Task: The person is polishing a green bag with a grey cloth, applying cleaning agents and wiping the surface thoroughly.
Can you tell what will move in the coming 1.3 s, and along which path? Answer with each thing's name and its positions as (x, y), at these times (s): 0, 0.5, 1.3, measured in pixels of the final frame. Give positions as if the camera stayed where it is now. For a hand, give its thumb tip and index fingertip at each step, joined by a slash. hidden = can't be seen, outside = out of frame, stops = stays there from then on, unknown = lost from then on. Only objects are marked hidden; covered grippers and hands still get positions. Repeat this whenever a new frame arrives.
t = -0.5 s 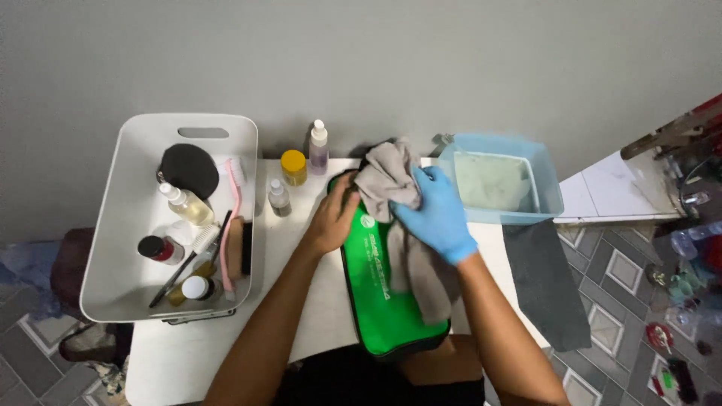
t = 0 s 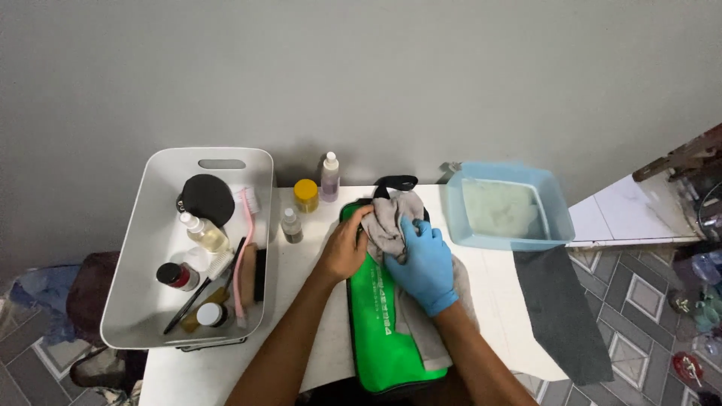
right hand: (390, 256)/(401, 221) (385, 280)/(397, 244) (389, 248)/(399, 217)

